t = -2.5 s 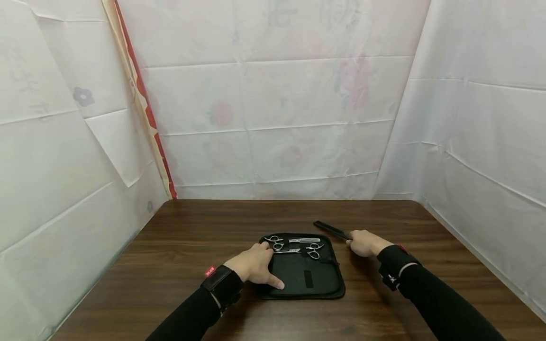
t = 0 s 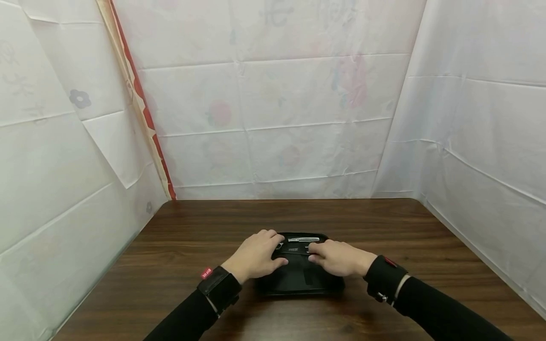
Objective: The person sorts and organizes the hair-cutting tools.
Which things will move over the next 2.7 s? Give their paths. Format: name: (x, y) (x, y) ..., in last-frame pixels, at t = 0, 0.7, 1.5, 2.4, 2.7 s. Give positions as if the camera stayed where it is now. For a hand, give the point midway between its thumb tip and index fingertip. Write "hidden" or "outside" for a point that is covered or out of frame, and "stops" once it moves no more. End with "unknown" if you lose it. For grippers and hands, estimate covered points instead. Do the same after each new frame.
black hair comb: (295, 253) (293, 254) (294, 255) (287, 258) (286, 260)
left hand: (278, 251) (275, 259) (275, 257) (266, 260) (266, 261)
right hand: (305, 263) (301, 264) (302, 263) (315, 259) (317, 266)

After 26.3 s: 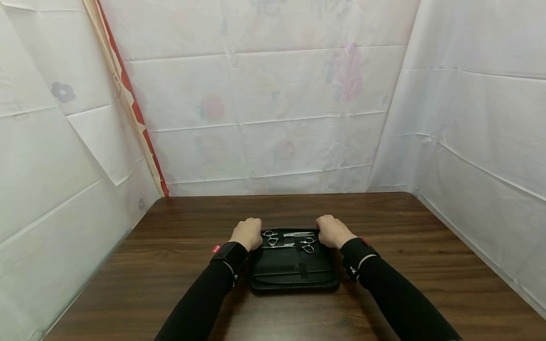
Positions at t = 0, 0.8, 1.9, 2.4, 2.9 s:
right hand: (313, 234) (314, 233) (312, 229) (312, 226) (312, 222)

